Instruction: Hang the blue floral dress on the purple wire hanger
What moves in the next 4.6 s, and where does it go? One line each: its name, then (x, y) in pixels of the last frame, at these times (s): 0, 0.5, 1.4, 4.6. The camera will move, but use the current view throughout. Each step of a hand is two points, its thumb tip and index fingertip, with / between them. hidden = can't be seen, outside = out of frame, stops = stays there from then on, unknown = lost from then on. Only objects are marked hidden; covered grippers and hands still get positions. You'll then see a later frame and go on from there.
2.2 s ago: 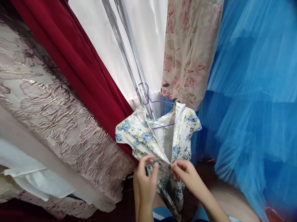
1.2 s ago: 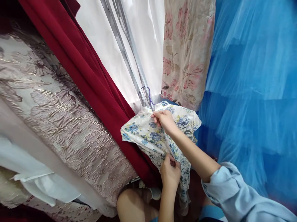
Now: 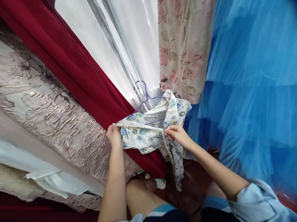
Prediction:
blue floral dress: (160, 133) (177, 129) (186, 158) hidden
left hand: (115, 123)/(118, 126) (158, 132)/(160, 136) (180, 151)/(183, 146) unknown
right hand: (166, 130)/(166, 137) (169, 143)/(167, 128) (174, 136)/(171, 138) (163, 175)/(153, 170)

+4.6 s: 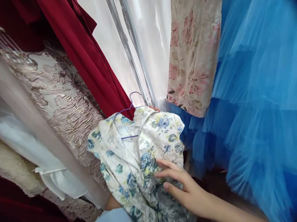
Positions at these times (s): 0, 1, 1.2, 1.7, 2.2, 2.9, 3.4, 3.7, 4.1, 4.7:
blue floral dress: hidden (153, 160) (156, 157) (160, 155) (158, 152) (164, 148) (159, 147) (169, 148) (179, 174) (175, 166)
right hand: (166, 186)/(156, 179) (170, 173)/(173, 181) (165, 181)/(168, 186) (157, 126)/(160, 130) (157, 120)/(157, 125) (155, 126)/(154, 130) (165, 148)/(164, 153) (170, 155)/(170, 160) (167, 180)/(162, 171) (178, 134)/(179, 135)

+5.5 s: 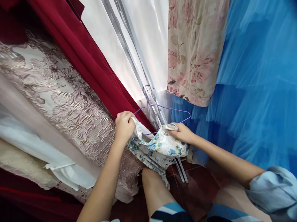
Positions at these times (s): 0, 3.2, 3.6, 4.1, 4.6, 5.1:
blue floral dress: (158, 149) (163, 143) (167, 141) (167, 141) (170, 141) (168, 137)
right hand: (169, 132)/(170, 133) (178, 155)/(180, 158) (179, 161)/(181, 166) (161, 117)/(164, 121) (163, 116)/(165, 119) (164, 125)/(167, 127)

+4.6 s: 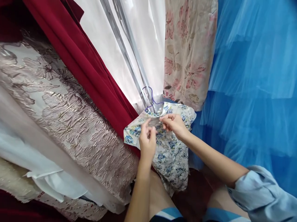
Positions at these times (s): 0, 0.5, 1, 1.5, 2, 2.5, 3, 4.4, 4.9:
blue floral dress: (166, 145) (164, 140) (166, 141) (176, 148) (186, 158) (183, 157) (162, 152) (160, 155) (161, 153)
left hand: (156, 130)/(153, 123) (144, 111)/(145, 115) unknown
right hand: (160, 119)/(162, 123) (160, 128)/(163, 131) (172, 153)/(172, 152) (170, 152)/(166, 148) (178, 159)/(176, 158) (187, 129)/(186, 128) (176, 125)/(177, 125) (173, 141)/(175, 141) (170, 142)/(170, 143)

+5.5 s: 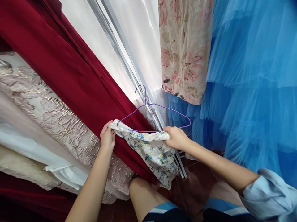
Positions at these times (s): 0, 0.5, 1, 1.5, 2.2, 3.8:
blue floral dress: (148, 149) (147, 144) (152, 145) (151, 149) (170, 143) (176, 139)
purple wire hanger: (150, 115) (150, 115) (150, 115) (149, 117) (154, 106) (151, 102)
left hand: (114, 125)/(113, 121) (113, 113)/(115, 107) (121, 119)/(125, 116) (128, 116)/(134, 114) (134, 121)/(137, 121) (132, 130)/(137, 129)
right hand: (165, 138)/(167, 139) (162, 141)/(164, 141) (166, 141)/(166, 142) (165, 140)/(167, 140) (191, 111)/(189, 109) (200, 91)/(190, 97)

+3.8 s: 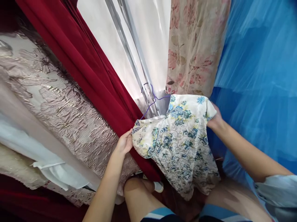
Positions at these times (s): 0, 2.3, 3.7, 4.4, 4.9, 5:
blue floral dress: (179, 142) hidden (152, 149) (149, 152) (160, 148) (162, 146)
purple wire hanger: (157, 102) hidden (149, 110) stops

